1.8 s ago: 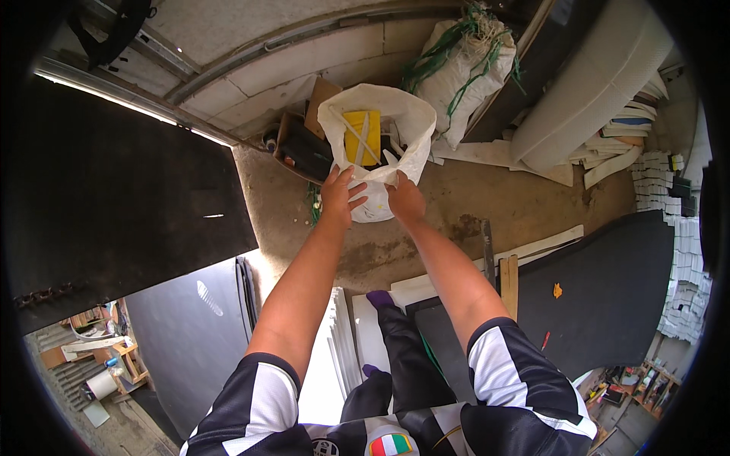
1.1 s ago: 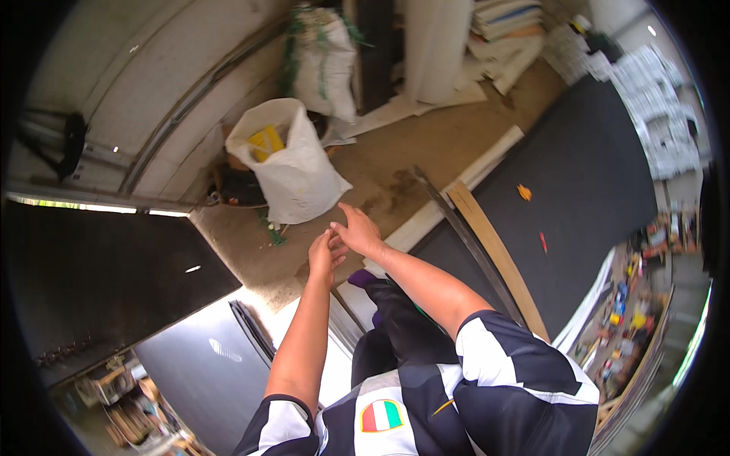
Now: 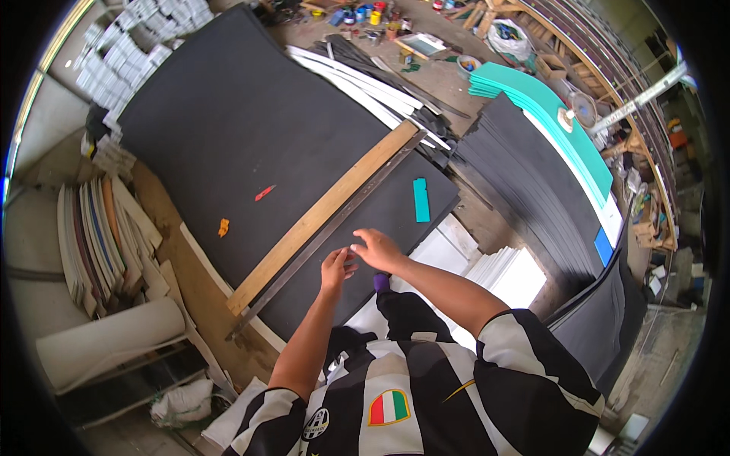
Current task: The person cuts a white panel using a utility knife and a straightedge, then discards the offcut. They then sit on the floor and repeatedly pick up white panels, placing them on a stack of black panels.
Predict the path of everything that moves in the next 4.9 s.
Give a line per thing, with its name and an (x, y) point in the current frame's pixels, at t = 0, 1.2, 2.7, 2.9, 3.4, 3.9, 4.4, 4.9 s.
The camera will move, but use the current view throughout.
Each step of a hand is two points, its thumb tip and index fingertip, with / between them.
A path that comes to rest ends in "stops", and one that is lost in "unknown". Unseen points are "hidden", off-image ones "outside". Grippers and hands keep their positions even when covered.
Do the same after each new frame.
left hand: (344, 249)/(349, 250) (433, 108)/(430, 117) (467, 70)/(462, 76) (472, 75)/(466, 79) (480, 89)/(475, 91) (500, 111)/(494, 113) (502, 125)/(497, 127) (506, 152)/(499, 153)
right hand: (354, 245)/(357, 233) (445, 118)/(451, 121) (472, 100)/(473, 112) (474, 104)/(472, 115) (471, 125)/(467, 135) (489, 128)/(481, 137) (485, 143)/(477, 152) (495, 172)/(487, 182)

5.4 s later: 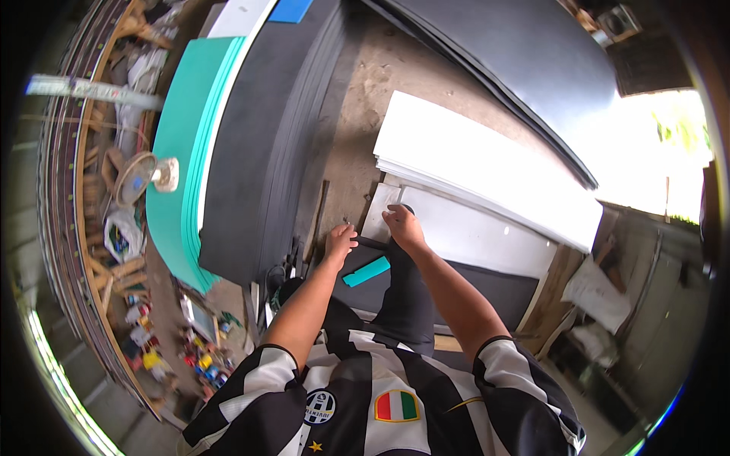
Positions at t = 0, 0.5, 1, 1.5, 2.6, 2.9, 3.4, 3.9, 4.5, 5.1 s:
left hand: (352, 226)/(352, 227) (346, 231)/(349, 230) (350, 266)/(356, 262) (378, 265)/(383, 258) (445, 259)/(459, 247) (446, 262)/(458, 247) (454, 264)/(468, 244) (463, 269)/(464, 251) (471, 274)/(472, 257) (370, 295)/(379, 306)
right hand: (384, 214)/(390, 207) (357, 213)/(361, 202) (342, 251)/(341, 240) (352, 255)/(348, 246) (325, 255)/(308, 253) (325, 256)/(308, 254) (326, 259)/(310, 255) (333, 265)/(319, 257) (345, 260)/(330, 258) (331, 264)/(327, 257)

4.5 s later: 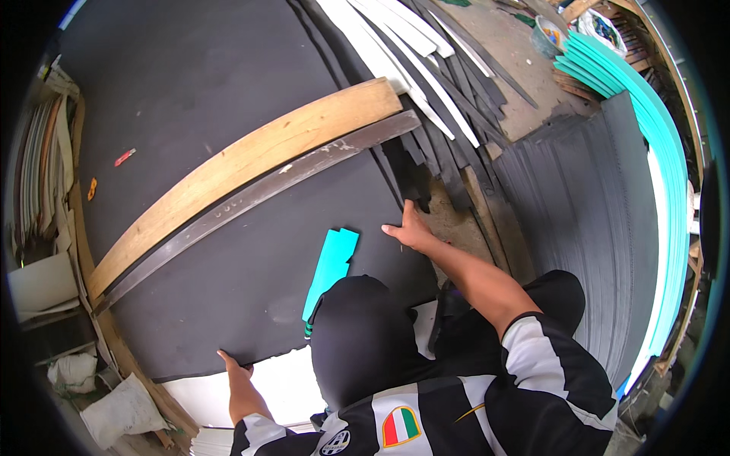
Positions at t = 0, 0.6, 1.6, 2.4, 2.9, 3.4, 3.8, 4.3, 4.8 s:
wide black foam strip: hidden (384, 148) (434, 194) (494, 297) (513, 335) (507, 321) (507, 315) (514, 321) (516, 306)
thin black foam strip: hidden hidden (459, 244) (459, 244) (459, 244) (459, 244) (432, 245) (462, 248) (462, 248)
left hand: (216, 347)/(236, 353) (294, 204)/(266, 198) (283, 202)/(255, 197) (426, 229)/(452, 212) (437, 265)/(464, 252) (467, 253)/(480, 238) (447, 250)/(451, 237) (448, 231)/(466, 216) (426, 196)/(446, 182)
right hand: (385, 227)/(404, 205) (392, 191)/(402, 191) (461, 295)/(479, 271) (483, 326)/(497, 312) (471, 322)/(495, 296) (492, 350)/(512, 328) (501, 342)/(518, 326) (502, 329)/(513, 318) (491, 307)/(501, 293)

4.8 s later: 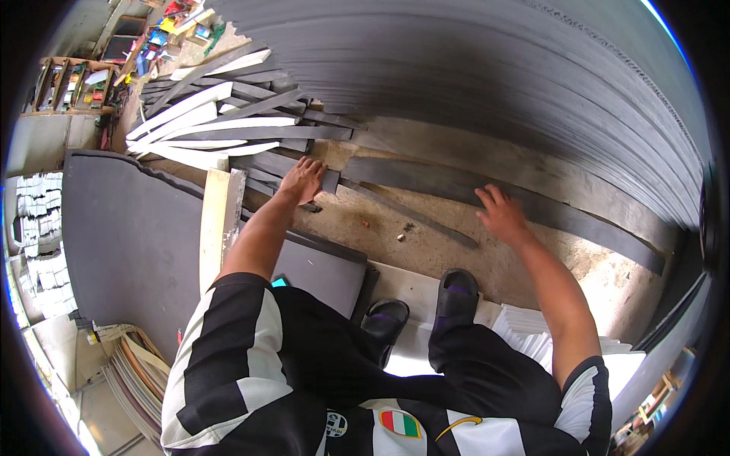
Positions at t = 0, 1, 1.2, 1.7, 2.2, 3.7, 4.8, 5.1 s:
thin black foam strip: (371, 195) (399, 211) (443, 195) (497, 182) (310, 100) hidden hidden hidden
long black foam strip: (274, 165) (258, 237) (258, 237) (258, 237) (258, 237) (419, 210) (448, 212) (435, 209)
left hand: (321, 191)/(324, 163) (360, 205)/(355, 183) (339, 197)/(323, 183) (360, 201)/(343, 184) (132, 118)/(119, 117) (334, 200)/(334, 174) (357, 183)/(353, 151) (361, 150)/(364, 128)
right hand: (481, 214)/(480, 191) (506, 252)/(506, 233) (589, 229)/(589, 214) (645, 224)/(646, 213) (578, 206)/(578, 191) (474, 243)/(481, 217) (576, 243)/(580, 231) (502, 251)/(496, 220)

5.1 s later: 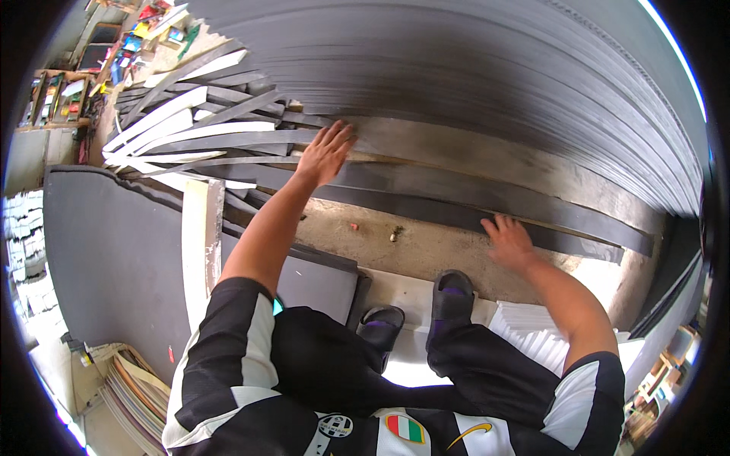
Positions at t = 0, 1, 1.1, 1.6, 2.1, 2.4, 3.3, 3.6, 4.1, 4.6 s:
long black foam strip: (428, 210) (428, 210) (428, 210) (432, 221) (472, 224) (478, 222) (496, 226) (491, 226) (502, 226) (488, 213)
narrow grey foam offcut: (251, 161) (224, 170) (217, 173) hidden hidden hidden hidden hidden hidden hidden
left hand: (347, 156)/(349, 133) (299, 172)/(296, 163) (286, 166)/(282, 159) (314, 210)/(307, 179) (339, 208)/(332, 167) (342, 193)/(348, 161) (341, 190)/(340, 161) (340, 187)/(341, 162) (371, 217)/(375, 180) (358, 207)/(363, 170)
right hand: (494, 251)/(487, 221) (479, 238)/(476, 210) (483, 237)/(480, 210) (483, 243)/(487, 220) (522, 235)/(521, 225) (514, 229)/(513, 222) (548, 248)/(550, 233) (529, 242)/(528, 227) (513, 237)/(513, 224) (491, 201)/(489, 197)

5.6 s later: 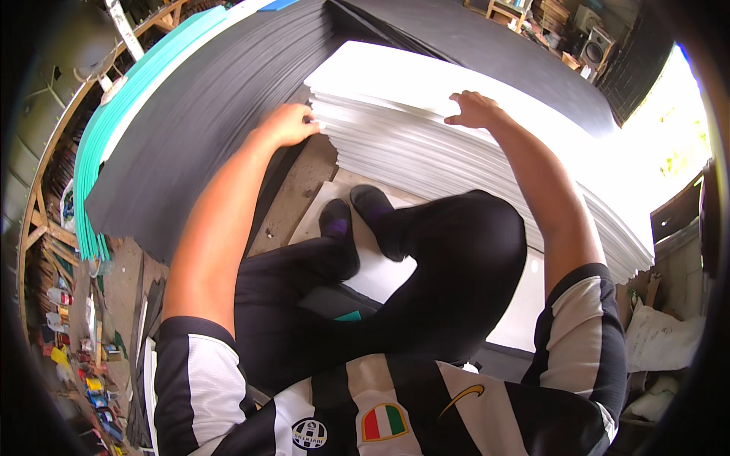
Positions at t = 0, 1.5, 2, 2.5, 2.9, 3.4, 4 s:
white foam panel: (513, 114) (460, 87) (329, 78) (260, 75) (213, 150) (240, 216) (280, 195)
left hand: (324, 128)/(312, 120) (353, 68)/(357, 52) (169, 151)/(167, 127) (170, 241)/(162, 211) (122, 326)/(119, 278) (169, 335)/(162, 310) (231, 279)/(231, 256)
right hand: (447, 122)/(453, 99) (526, 151)/(521, 130) (558, 128)/(538, 102) outside (308, 54)/(283, 48) (299, 129)/(303, 121) (307, 139)/(316, 122)

